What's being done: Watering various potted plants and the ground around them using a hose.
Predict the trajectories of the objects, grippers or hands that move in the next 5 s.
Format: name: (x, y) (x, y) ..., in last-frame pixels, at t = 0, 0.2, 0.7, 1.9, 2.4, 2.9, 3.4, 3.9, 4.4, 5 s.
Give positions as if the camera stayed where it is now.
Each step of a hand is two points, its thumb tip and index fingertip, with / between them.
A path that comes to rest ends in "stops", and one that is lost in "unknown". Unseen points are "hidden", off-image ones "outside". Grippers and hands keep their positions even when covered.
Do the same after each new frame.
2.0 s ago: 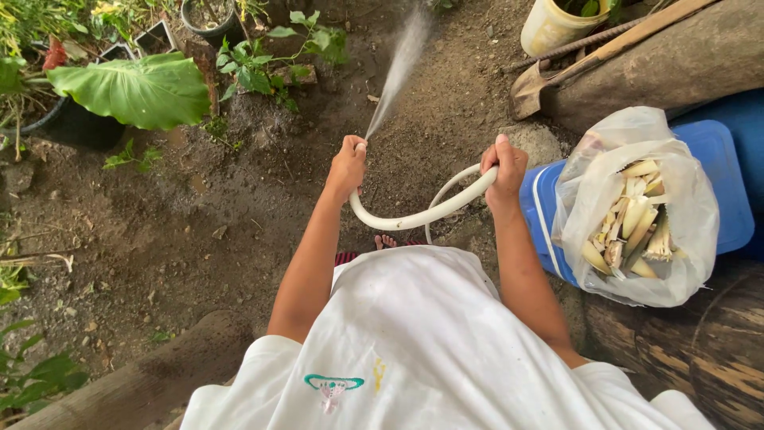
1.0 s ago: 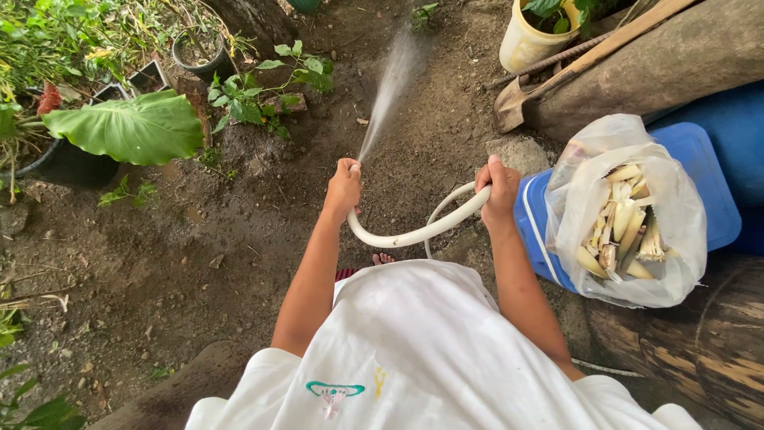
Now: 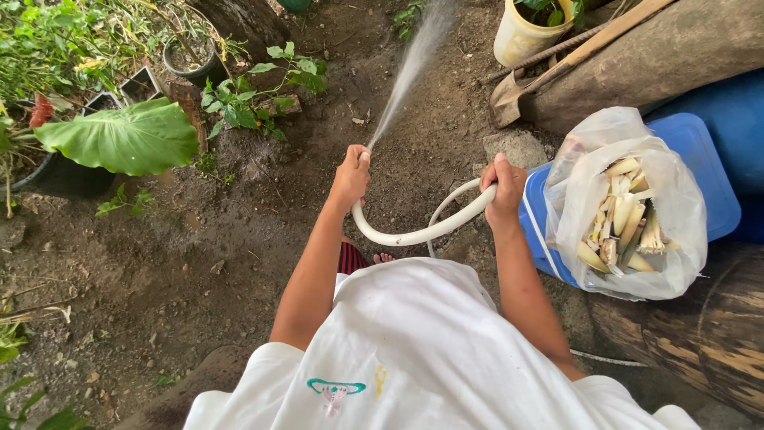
white garden hose: (420, 236) (409, 223) (321, 141) (361, 47) (374, 50) (375, 54) (377, 53) (382, 50) (384, 53) (383, 59)
left hand: (366, 155)/(369, 156) (358, 141)/(362, 142) (296, 34)/(303, 37) outside outside outside outside outside outside outside
right hand: (502, 156)/(491, 186) (491, 144)/(478, 174) (404, 68)/(394, 101) outside/(441, 24) outside/(455, 26) outside/(459, 26) outside/(460, 26) outside/(466, 26) stops

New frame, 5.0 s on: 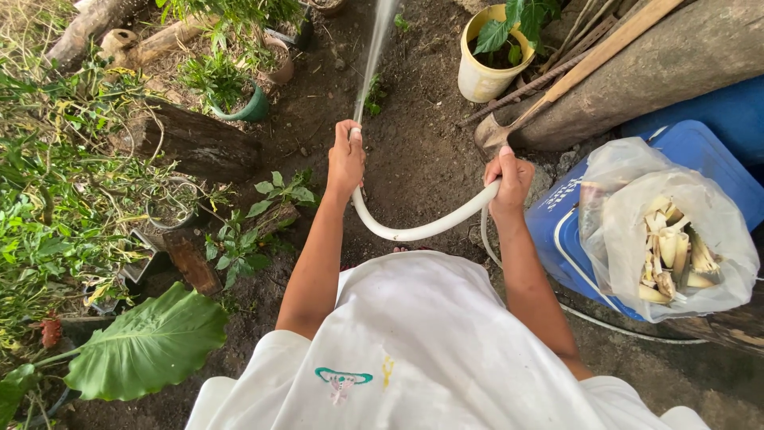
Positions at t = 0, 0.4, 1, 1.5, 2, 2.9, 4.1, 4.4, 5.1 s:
white garden hose: (418, 235) (421, 235) (422, 231) (424, 242) (431, 244) (438, 259) (431, 244) (421, 241) (439, 233)
left hand: (356, 132)/(360, 128) (366, 119)/(370, 116) (363, 121)/(366, 118) (389, 115)/(392, 109) (417, 114)/(420, 107) (440, 132)/(442, 125) (392, 135)/(394, 134) (341, 168)/(342, 167) (356, 149)/(357, 145)
right hand: (508, 149)/(493, 181) (513, 150)/(497, 183) (513, 147)/(496, 179) (510, 160)/(495, 190) (535, 178)/(515, 206) (544, 194)/(523, 221) (537, 170)/(518, 197) (509, 153)/(499, 183) (516, 145)/(505, 176)

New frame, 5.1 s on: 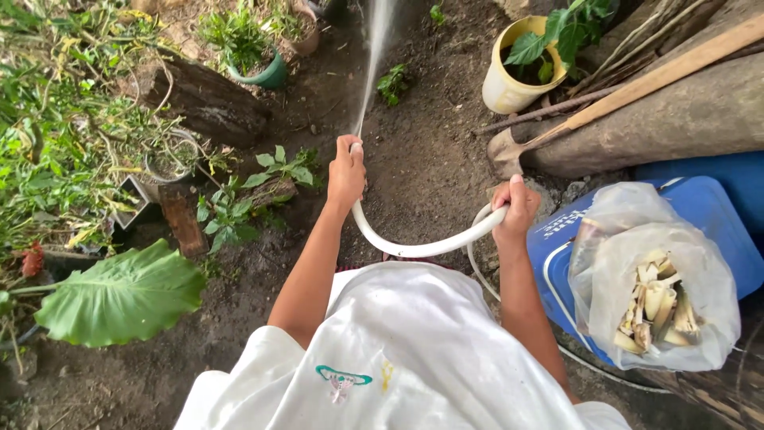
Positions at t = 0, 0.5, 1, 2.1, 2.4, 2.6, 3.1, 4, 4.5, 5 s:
white garden hose: (424, 251) (437, 245) (439, 242) (437, 240) (437, 241) (437, 241) (435, 241) (412, 256) (394, 291) (374, 366)
left hand: (357, 148)/(360, 144) (369, 143)/(371, 138) (371, 138)/(373, 135) (370, 139)/(372, 135) (370, 139)/(372, 135) (369, 139)/(372, 135) (363, 149)/(365, 145) (324, 179)/(326, 177) (301, 217)/(303, 213) (269, 297)/(274, 292)
right hand: (519, 178)/(501, 207) (537, 174)/(517, 203) (539, 171)/(518, 201) (537, 172)/(518, 200) (539, 172)/(518, 201) (539, 172)/(518, 201) (536, 172)/(517, 200) (492, 171)/(481, 203) (471, 205)/(464, 236) (442, 278)/(438, 307)

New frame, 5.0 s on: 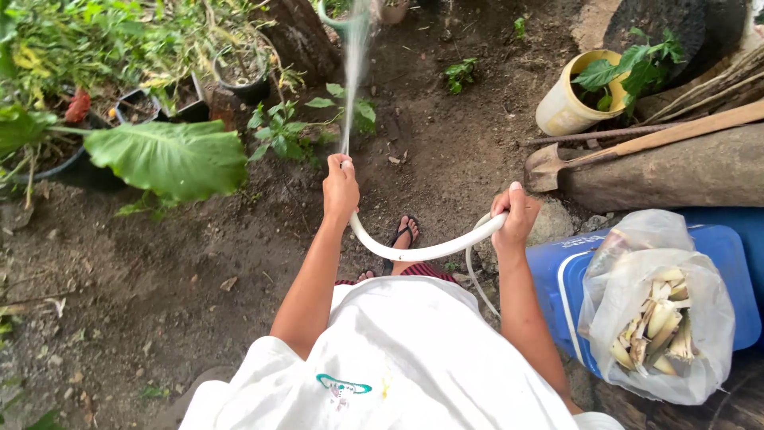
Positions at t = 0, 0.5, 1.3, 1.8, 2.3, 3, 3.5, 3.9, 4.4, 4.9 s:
white garden hose: (423, 253) (404, 295) (419, 316) (431, 328) (387, 362) (345, 397) (334, 405) (325, 408) (333, 398) (335, 400)
left hand: (347, 162)/(349, 163) (323, 207)/(324, 203) (308, 276)/(307, 273) (305, 311)/(303, 308) (249, 367)/(248, 360) (195, 427)/(193, 422) outside outside outside outside
right hand: (518, 184)/(502, 213) (494, 218)/(482, 247) (465, 215)/(468, 243) (459, 218)/(467, 246) (406, 245)/(417, 272) (349, 279)/(366, 305) (330, 286)/(350, 308) (324, 288)/(343, 310) (330, 288)/(350, 312) (330, 290)/(349, 314)

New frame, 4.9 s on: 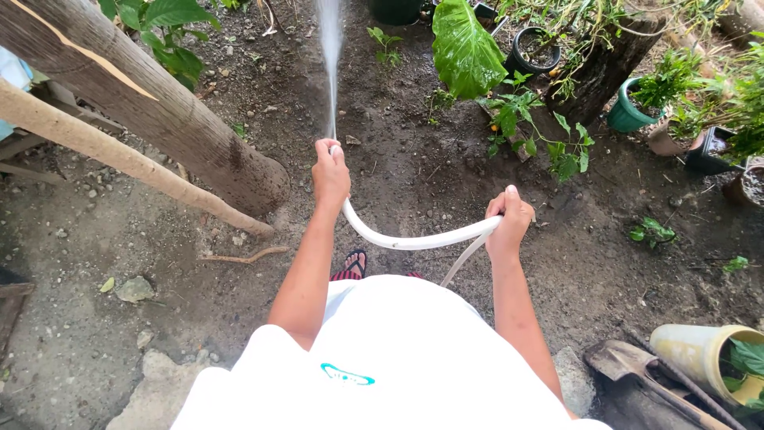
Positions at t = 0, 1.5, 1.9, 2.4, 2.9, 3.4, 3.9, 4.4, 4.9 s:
white garden hose: (418, 244) (402, 243) (401, 244) (401, 245) (397, 243) (398, 243) (400, 244) (415, 243) (423, 247)
left hand: (336, 146)/(336, 146) (303, 168)/(300, 167) (306, 170)/(305, 170) (307, 173)/(307, 173) (296, 173)/(294, 172) (298, 172)/(295, 171) (302, 169)/(301, 167) (351, 176)/(351, 177) (370, 184)/(371, 185)
right hand: (513, 188)/(498, 215) (488, 179)/(478, 207) (488, 180)/(477, 209) (488, 180)/(476, 208) (484, 179)/(474, 206) (485, 179)/(473, 207) (487, 180)/(476, 208) (507, 185)/(495, 213) (519, 193)/(504, 220)

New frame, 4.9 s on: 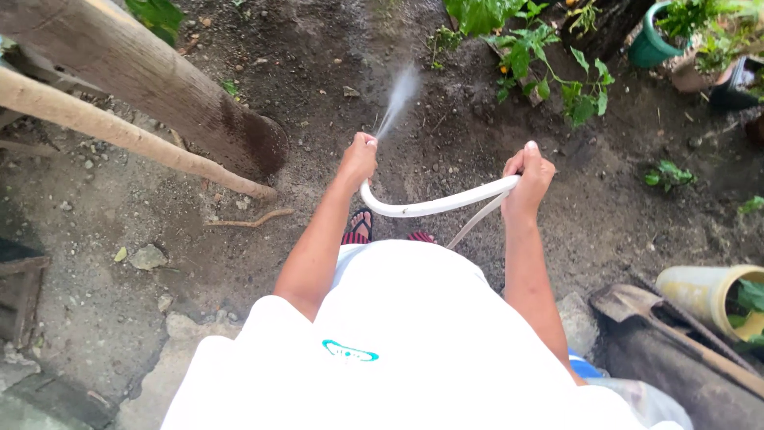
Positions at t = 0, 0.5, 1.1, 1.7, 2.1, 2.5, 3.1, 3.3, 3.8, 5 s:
white garden hose: (430, 207) (432, 212) (433, 225) (410, 221) (407, 220) (465, 258) (566, 289) (596, 301) (627, 328) (641, 353)
left hand: (371, 141)/(373, 143) (384, 133)/(385, 136) (414, 132)/(414, 135) (403, 125)/(403, 128) (408, 130)/(408, 134) (501, 170)/(499, 175) (602, 200)/(595, 202) (628, 211)/(621, 212) (681, 241)/(671, 241) (728, 286)/(716, 286)
right hand: (534, 144)/(516, 174) (546, 160)/(523, 189) (560, 202)/(531, 225) (533, 211)/(501, 230) (530, 212)/(497, 230) (609, 284)/(568, 293) (721, 339)/(675, 340) (753, 356)/(705, 357) outside/(729, 396) outside

